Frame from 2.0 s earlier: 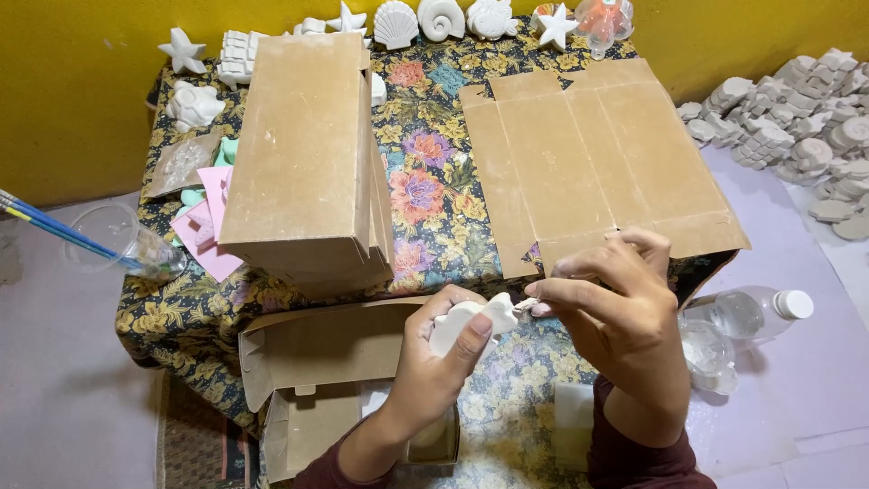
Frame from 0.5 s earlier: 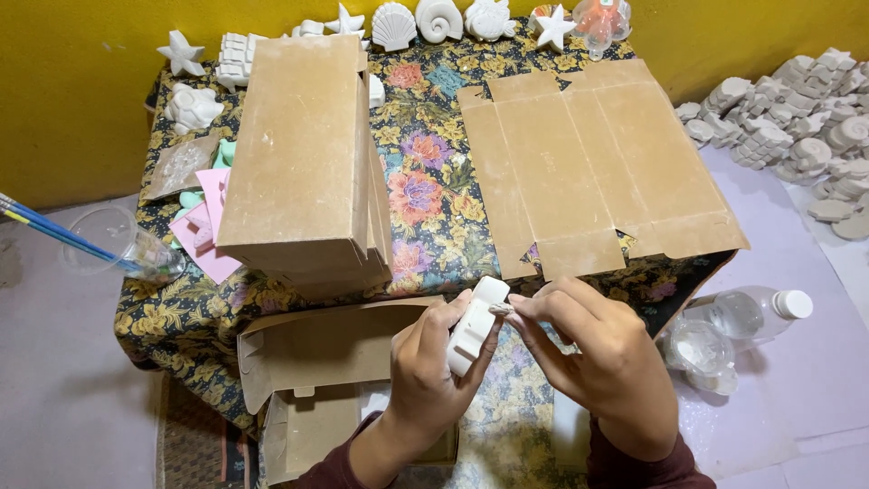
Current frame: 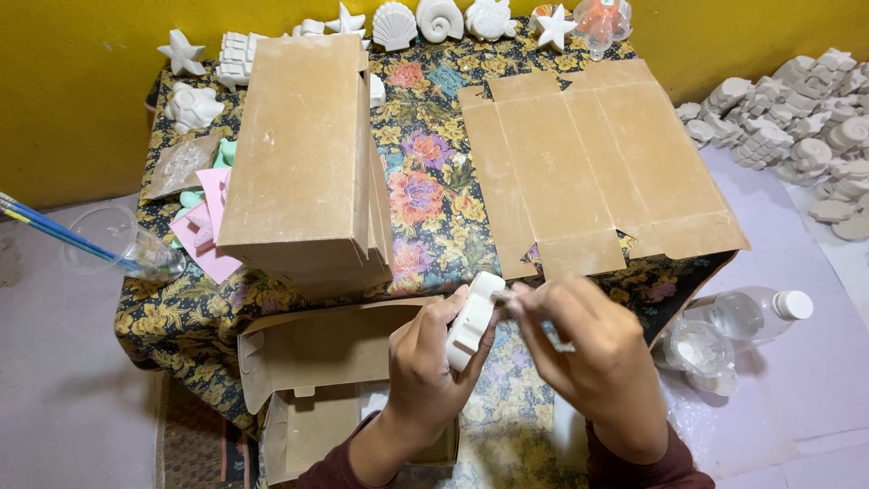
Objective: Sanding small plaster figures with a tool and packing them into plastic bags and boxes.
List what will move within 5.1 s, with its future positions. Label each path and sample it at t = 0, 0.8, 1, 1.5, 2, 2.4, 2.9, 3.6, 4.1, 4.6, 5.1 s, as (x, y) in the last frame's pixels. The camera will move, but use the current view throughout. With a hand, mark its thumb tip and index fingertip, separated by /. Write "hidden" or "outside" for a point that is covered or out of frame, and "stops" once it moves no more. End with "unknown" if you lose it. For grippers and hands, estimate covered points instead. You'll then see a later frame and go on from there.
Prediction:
white plaster fish figure: (472, 321) (474, 312) (481, 316) (471, 317) (451, 311) (463, 339) (466, 344) (471, 334) (470, 333) (475, 331) (479, 333)
small sanding tool: (513, 299) (509, 302) (507, 296) (535, 320) (544, 312) (514, 323) (501, 323) (514, 297) (499, 315) (503, 308) (509, 313)
left hand: (493, 328)/(461, 302) (468, 312)/(463, 282) (467, 321)/(469, 286) (482, 319)/(459, 295) (473, 315)/(460, 306) (448, 305)/(463, 340) (473, 318)/(484, 339) (460, 306)/(481, 328) (469, 307)/(484, 326) (469, 304)/(484, 325) (478, 308)/(492, 326)
right hand: (512, 315)/(525, 307) (518, 314)/(517, 297) (517, 311)/(509, 287) (520, 335)/(511, 280) (558, 332)/(519, 267) (524, 319)/(519, 315) (526, 304)/(505, 317) (557, 276)/(521, 290) (524, 295)/(491, 311) (536, 280)/(507, 303) (543, 286)/(515, 304)

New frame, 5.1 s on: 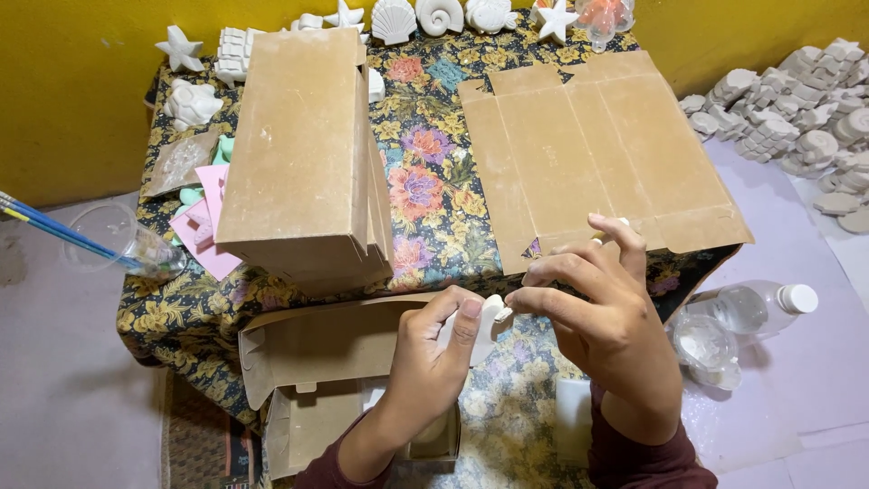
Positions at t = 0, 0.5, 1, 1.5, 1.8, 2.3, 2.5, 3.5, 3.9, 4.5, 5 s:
white plaster fish figure: (481, 330) (478, 325) (477, 326) (465, 341) (472, 344) (465, 344) (444, 348) (463, 308) (465, 306) (470, 307) (474, 306)
small sanding tool: (511, 310) (534, 311) (553, 290) (525, 313) (500, 319) (503, 321) (526, 304) (506, 300) (491, 303) (501, 296) (500, 296)
left hand: (479, 305)/(494, 323) (466, 301)/(483, 321) (469, 304)/(484, 321) (446, 301)/(472, 331) (453, 310)/(475, 343) (449, 302)/(477, 340) (445, 297)/(469, 348) (457, 317)/(479, 290) (489, 341)/(474, 275) (496, 344)/(475, 272) (504, 343)/(483, 271)
right hand: (546, 282)/(517, 301) (540, 318)/(520, 285) (512, 285)/(513, 262) (535, 316)/(533, 303) (509, 315)/(507, 309) (510, 327)/(517, 319) (512, 328)/(514, 295) (512, 307)/(490, 277) (503, 317)/(508, 308) (518, 300)/(520, 304) (521, 306)/(516, 308)

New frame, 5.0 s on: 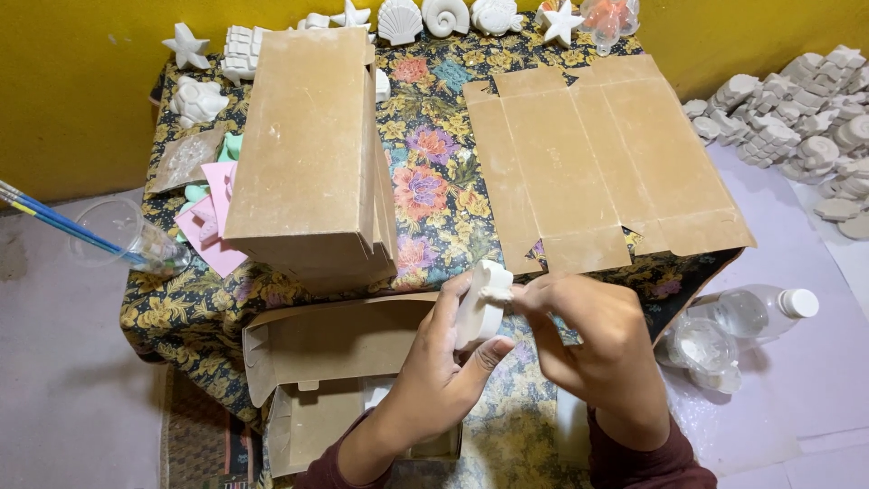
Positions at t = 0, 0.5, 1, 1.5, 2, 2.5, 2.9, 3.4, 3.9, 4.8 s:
white plaster fish figure: (481, 304) (482, 303) (479, 306) (479, 306) (475, 300) (492, 319) (502, 300) (481, 290) (475, 290) (470, 284)
small sanding tool: (506, 295) (510, 286) (501, 298) (531, 255) (511, 279) (545, 297) (586, 317) (521, 280) (501, 283) (494, 301)
left hand: (511, 341)/(489, 270) (512, 336)/(489, 269) (512, 339)/(491, 279) (508, 342)/(488, 273) (496, 334)/(480, 266) (523, 357)/(501, 292) (485, 334)/(486, 280) (473, 319)/(457, 289) (475, 317)/(457, 296) (472, 309)/(455, 290)
right hand: (528, 304)/(523, 306) (532, 291)/(528, 295) (522, 306)/(524, 319) (539, 276)/(553, 282) (526, 291)/(536, 293) (519, 306)/(515, 239) (528, 322)/(531, 284) (533, 293)/(545, 287) (515, 308)/(521, 294) (509, 319)/(520, 317)

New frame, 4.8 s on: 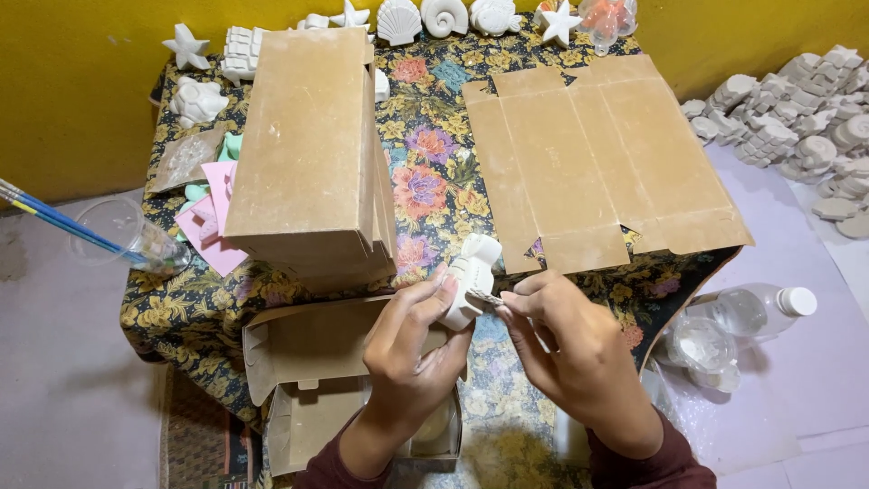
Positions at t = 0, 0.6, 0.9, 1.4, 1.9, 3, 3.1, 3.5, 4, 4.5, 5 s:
small sanding tool: (492, 299) (471, 328) (473, 321) (478, 305) (479, 298) (513, 273) (501, 277) (494, 277) (493, 273) (493, 271) (491, 285)
left hand: (470, 307)/(453, 288) (487, 322)/(449, 275) (472, 308)/(445, 282) (477, 309)/(456, 288) (481, 307)/(457, 287) (463, 302)/(456, 270) (470, 302)/(456, 271) (469, 302)/(453, 269) (472, 298)/(455, 267) (475, 298)/(462, 265) (470, 302)/(465, 274)
right hand: (506, 317)/(518, 314) (485, 344)/(489, 329) (485, 335)/(492, 326) (492, 319)/(502, 318) (491, 317)/(500, 314) (521, 283)/(511, 266) (516, 294)/(514, 279) (509, 297)/(512, 282) (506, 294)/(513, 289) (502, 292)/(511, 287) (499, 309)/(510, 304)

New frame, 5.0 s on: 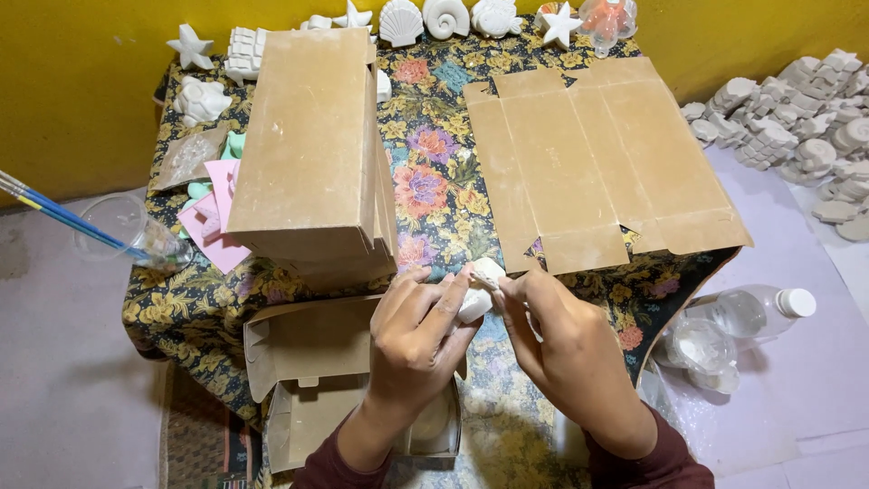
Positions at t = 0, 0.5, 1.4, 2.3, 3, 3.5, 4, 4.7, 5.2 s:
white plaster fish figure: (477, 291) (462, 291) (452, 290) (471, 303) (467, 277) (454, 277) (450, 277) (458, 279) (461, 283)
small sanding tool: (493, 283) (488, 279) (472, 299) (530, 329) (557, 314) (486, 309) (492, 301) (485, 290) (494, 275)
left hand: (472, 299)/(467, 270) (458, 303)/(452, 263) (461, 298)/(444, 263) (486, 317)/(460, 286) (456, 301)/(473, 265) (446, 297)/(467, 266) (441, 296)/(461, 265) (464, 299)/(454, 272) (470, 300)/(459, 283)
right hand: (500, 306)/(511, 301) (501, 292)/(497, 271) (487, 316)/(495, 322) (525, 286)/(488, 293) (506, 301)/(541, 273) (497, 314)/(506, 307) (498, 312)/(512, 306) (492, 295)/(506, 296) (503, 286)/(515, 284)

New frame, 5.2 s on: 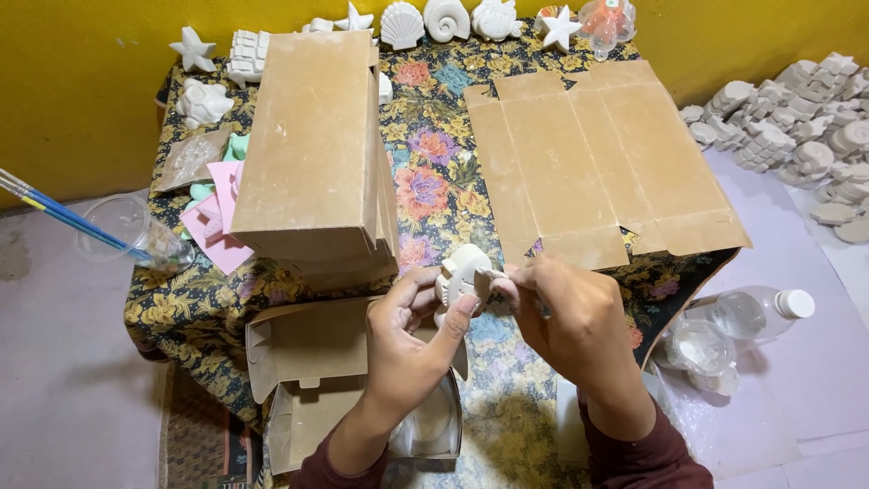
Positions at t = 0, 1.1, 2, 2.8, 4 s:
right hand: (505, 285)/(517, 283) (508, 278)/(517, 274) (499, 280)/(505, 266) (497, 298)/(493, 282) (492, 288)/(493, 270)

